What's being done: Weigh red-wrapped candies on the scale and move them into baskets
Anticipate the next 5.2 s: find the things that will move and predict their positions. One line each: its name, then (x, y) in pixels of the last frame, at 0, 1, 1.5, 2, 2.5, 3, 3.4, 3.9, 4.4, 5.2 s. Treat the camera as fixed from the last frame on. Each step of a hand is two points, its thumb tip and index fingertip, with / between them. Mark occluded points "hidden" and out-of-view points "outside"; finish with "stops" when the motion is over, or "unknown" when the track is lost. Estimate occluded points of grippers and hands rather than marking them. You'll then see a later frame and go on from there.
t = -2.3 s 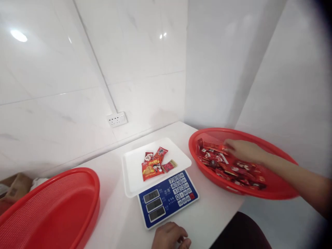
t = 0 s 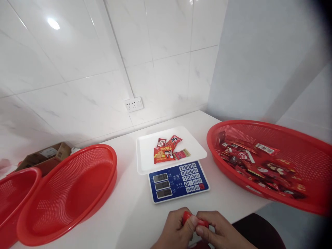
slim red-wrapped candy: (196, 221) (197, 217) (196, 216) (193, 212) (195, 214) (195, 215) (194, 211) (195, 205) (195, 205) (176, 151)
left hand: (196, 215)/(193, 231) (193, 209)/(193, 226) (192, 208)/(192, 224) (192, 210)/(192, 226) (192, 209)/(190, 223) (193, 210)/(191, 222) (192, 208)/(193, 220) (167, 174)/(168, 176) (166, 152)/(167, 149) (164, 190)/(165, 196)
right hand: (191, 225)/(201, 240) (191, 221)/(205, 234) (193, 221)/(202, 233) (190, 215)/(195, 227) (191, 216)/(195, 225) (193, 217)/(196, 227) (190, 215)/(195, 223) (191, 206)/(200, 216) (193, 206)/(199, 216) (191, 182)/(189, 189)

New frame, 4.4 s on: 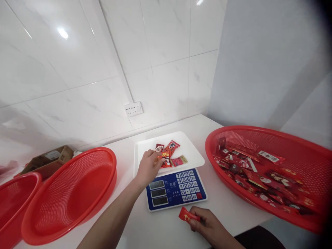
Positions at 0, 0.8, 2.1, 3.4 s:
slim red-wrapped candy: (188, 216) (170, 159) stops
red and orange snack packet: (162, 160) (160, 161) (160, 161) (156, 155)
left hand: (163, 159)/(163, 156) (157, 199)/(159, 205) (157, 178)/(158, 170) (163, 150)/(158, 145)
right hand: (187, 217)/(194, 228) (186, 192)/(185, 198) (183, 213)/(191, 224) (183, 211)/(190, 223)

